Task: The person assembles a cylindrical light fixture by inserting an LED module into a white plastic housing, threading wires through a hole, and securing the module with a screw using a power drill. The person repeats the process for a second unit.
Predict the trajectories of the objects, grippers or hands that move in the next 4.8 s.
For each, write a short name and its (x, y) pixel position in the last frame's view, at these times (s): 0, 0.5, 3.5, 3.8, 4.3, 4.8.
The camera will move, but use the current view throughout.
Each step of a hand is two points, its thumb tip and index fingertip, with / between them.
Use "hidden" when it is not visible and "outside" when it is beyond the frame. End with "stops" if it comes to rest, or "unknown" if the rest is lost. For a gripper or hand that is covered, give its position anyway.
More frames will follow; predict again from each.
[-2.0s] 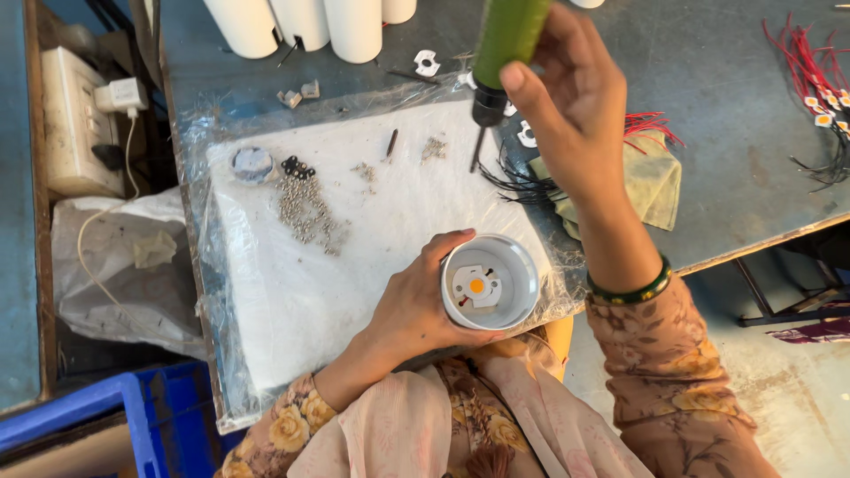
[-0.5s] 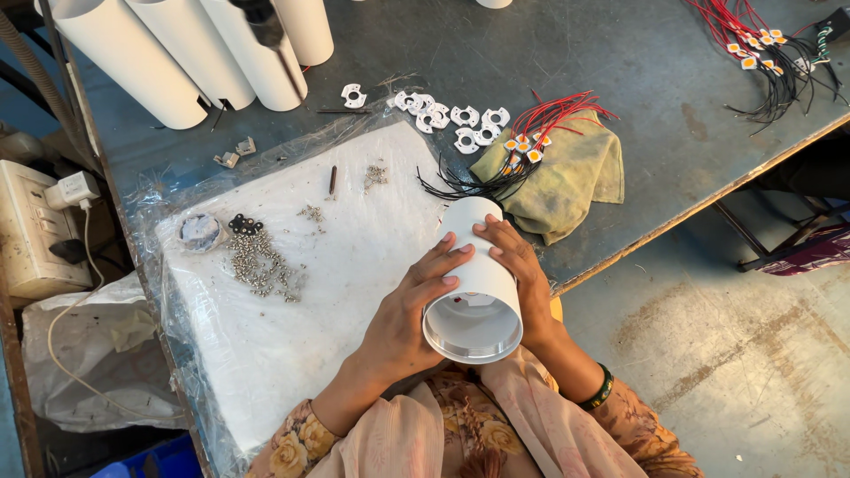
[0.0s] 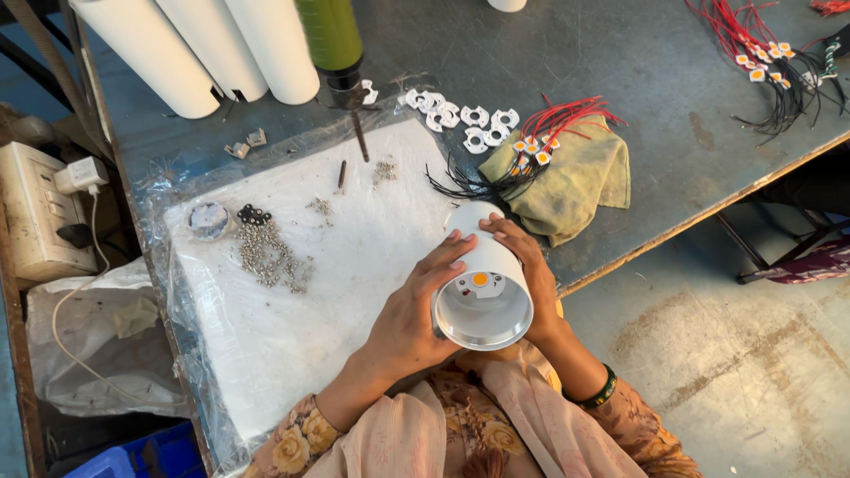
white cylindrical housing with LED fitted: (479, 276) (485, 230) hidden hidden hidden hidden
white cylindrical housing: hidden hidden (504, 27) (504, 10) outside (421, 285)
left hand: (488, 328)/(460, 267) (436, 349)/(407, 286) unknown
right hand: (470, 282)/(500, 234) (456, 273)/(481, 218) (520, 50)/(542, 21) (506, 21)/outside outside (457, 316)/(465, 284)

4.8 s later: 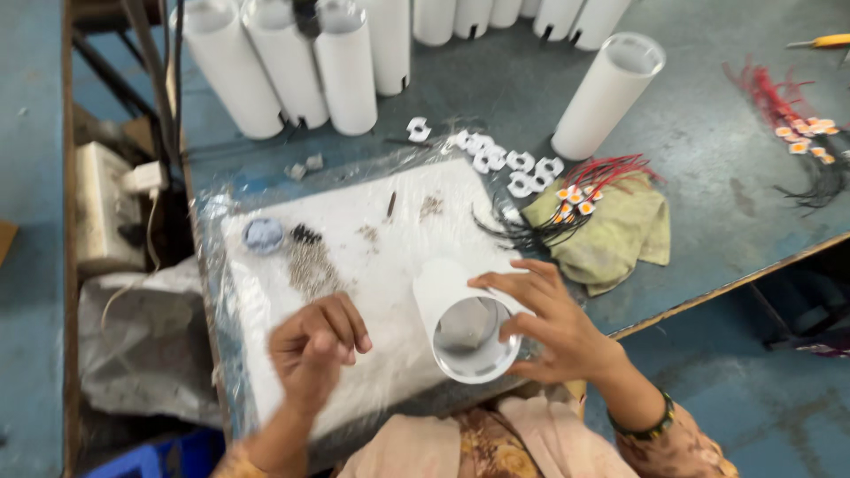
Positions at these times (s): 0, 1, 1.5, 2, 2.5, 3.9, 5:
white cylindrical housing: (465, 321) (451, 297) (444, 324) (447, 309) (442, 306) (526, 251) (449, 273)
translucent round film: hidden hidden hidden (391, 328) (157, 305) hidden hidden
left hand: (350, 333)/(358, 343) (432, 290)/(433, 282) (427, 322)/(424, 319) (340, 312)/(334, 298) (192, 318)/(175, 320) (407, 351)/(392, 297) (331, 321)/(339, 310)
right hand: (497, 357)/(511, 326) (421, 324)/(445, 247) (427, 341)/(447, 261) (438, 334)/(460, 254) (453, 323)/(477, 246) (574, 240)/(515, 226) (417, 313)/(459, 248)

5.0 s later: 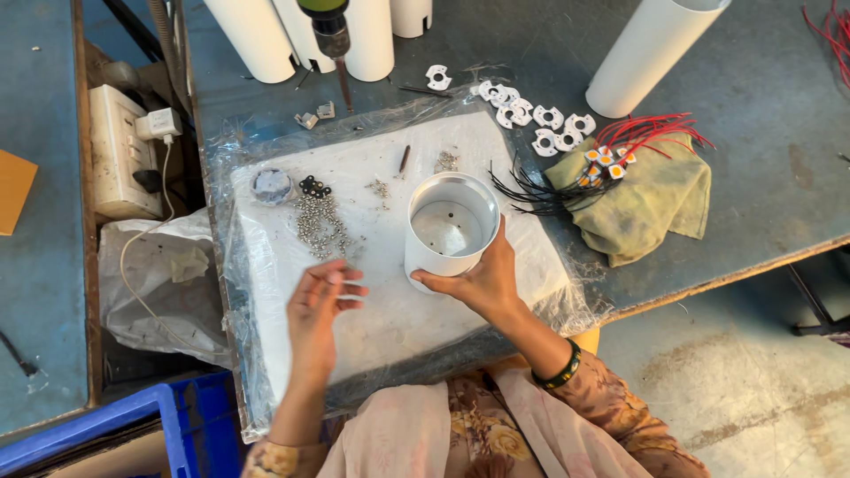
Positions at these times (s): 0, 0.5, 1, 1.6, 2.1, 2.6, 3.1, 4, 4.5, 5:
LED chip with red and black wires: hidden hidden hidden hidden (547, 329) (417, 322) (299, 289) (314, 287) stops
left hand: (333, 276)/(342, 265) (375, 302)/(373, 285) (373, 307)/(373, 291) (373, 291)/(373, 278) (378, 320)/(383, 293) (403, 328)/(400, 319) (289, 295)/(286, 285) (307, 292)/(304, 285) stops
right hand: (419, 272)/(467, 207) (428, 294)/(472, 220) (656, 198)/(657, 189) (638, 136)/(641, 131) (586, 323)/(581, 315) (444, 334)/(443, 325) (326, 246)/(319, 229) (299, 184)/(297, 177) (285, 175)/(283, 170) (285, 175)/(279, 174)

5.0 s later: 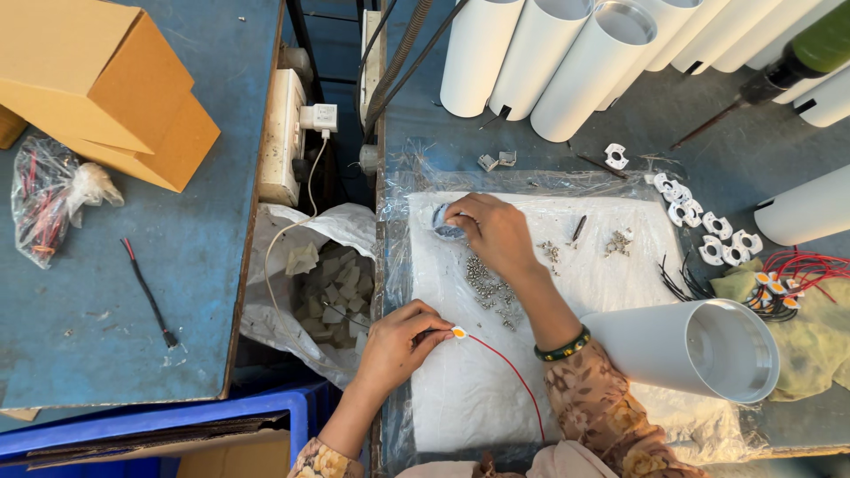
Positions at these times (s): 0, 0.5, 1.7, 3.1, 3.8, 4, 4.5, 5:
small paste applicator stick: hidden (447, 219) (469, 228) (466, 231) (472, 228) (475, 226) (470, 229) (481, 249)
right hand: (456, 215)/(451, 214) (454, 212)/(448, 211) (478, 224)/(479, 219) (482, 225)/(483, 220) (492, 219)/(489, 214) (495, 217)/(493, 212) (488, 221)/(486, 216) (504, 257)/(506, 253)

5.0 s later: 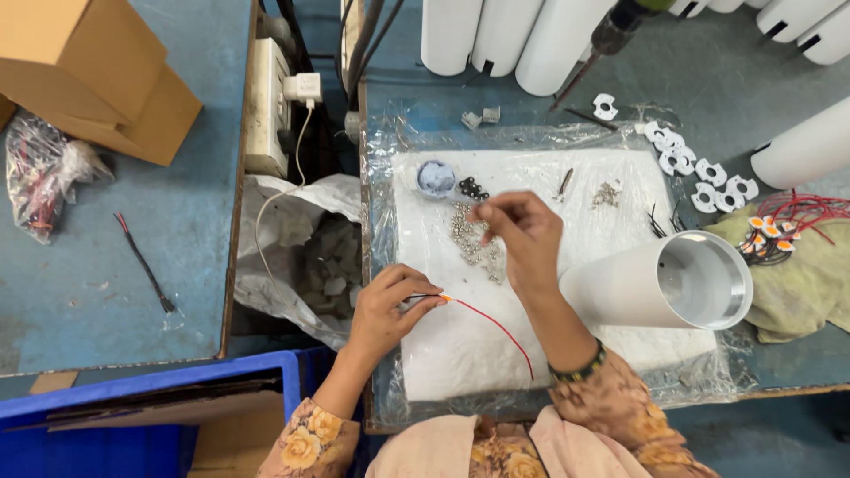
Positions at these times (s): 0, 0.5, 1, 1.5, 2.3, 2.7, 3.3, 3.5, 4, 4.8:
LED chip with red and black wires: (444, 299) (491, 344) (541, 353) (571, 361) (577, 373) (577, 385) (564, 380) (557, 376) (472, 352) (454, 341)
small paste applicator stick: (465, 204) (527, 345) (566, 359) (587, 370) (593, 377) (590, 387) (584, 388) (587, 387) (482, 248) (447, 196)
left hand: (441, 300)/(434, 288) (472, 348)/(477, 344) (511, 363)/(525, 358) (540, 372)/(554, 369) (550, 387)/(558, 380) (549, 397)/(557, 394) (535, 393)/(544, 385) (527, 388)/(536, 378) (450, 364)/(459, 355) (441, 352)/(436, 346)
right hand: (488, 211)/(490, 207) (553, 353)/(559, 342) (591, 368)/(602, 360) (614, 378)/(614, 373) (625, 388)/(624, 379) (621, 400)/(621, 390) (612, 406)/(610, 397) (620, 408)/(619, 400) (509, 247)/(506, 240) (460, 197)/(459, 192)

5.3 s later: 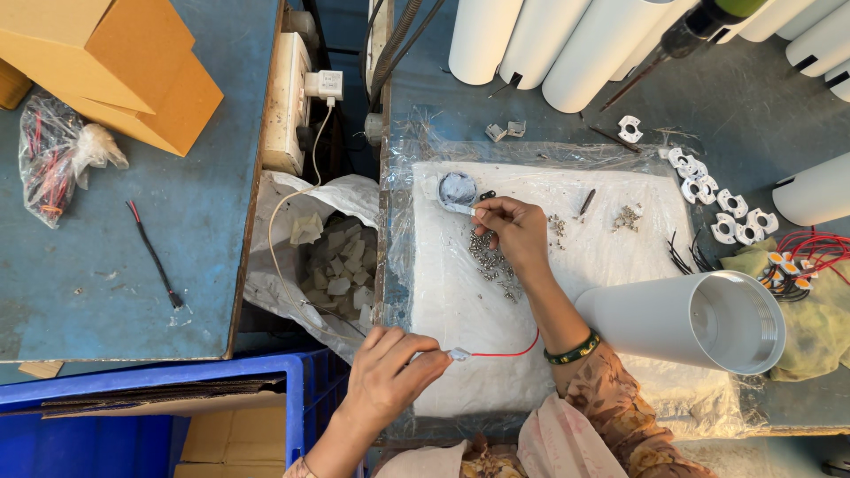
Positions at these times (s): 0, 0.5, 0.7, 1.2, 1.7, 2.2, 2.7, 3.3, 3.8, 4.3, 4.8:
LED chip with red and black wires: (458, 353) (455, 354) (456, 354) (478, 359) (499, 359) (504, 365) (508, 370) (509, 370) (453, 368) (433, 364) (462, 361)
small paste applicator stick: (460, 208) (470, 207) (468, 209) (514, 353) (521, 362) (525, 366) (531, 369) (542, 379) (483, 219) (461, 206) hidden
left hand: (446, 362)/(439, 358) (446, 360)/(436, 361) (446, 359)/(437, 358) (453, 367)/(460, 366) (471, 370)/(482, 364) (477, 375)/(486, 371) (481, 379)/(491, 373) (482, 379)/(492, 373) (430, 383)/(436, 374) (420, 375)/(409, 369) (453, 372)/(437, 367)
right hand: (481, 211)/(475, 208) (492, 210)/(486, 207) (492, 214)/(486, 211) (549, 359)/(544, 351) (542, 372)/(541, 362) (554, 371)/(548, 365) (577, 385)/(556, 373) (589, 404)/(575, 390) (502, 236)/(499, 226) (479, 220)/(470, 210) (529, 321)/(521, 297)

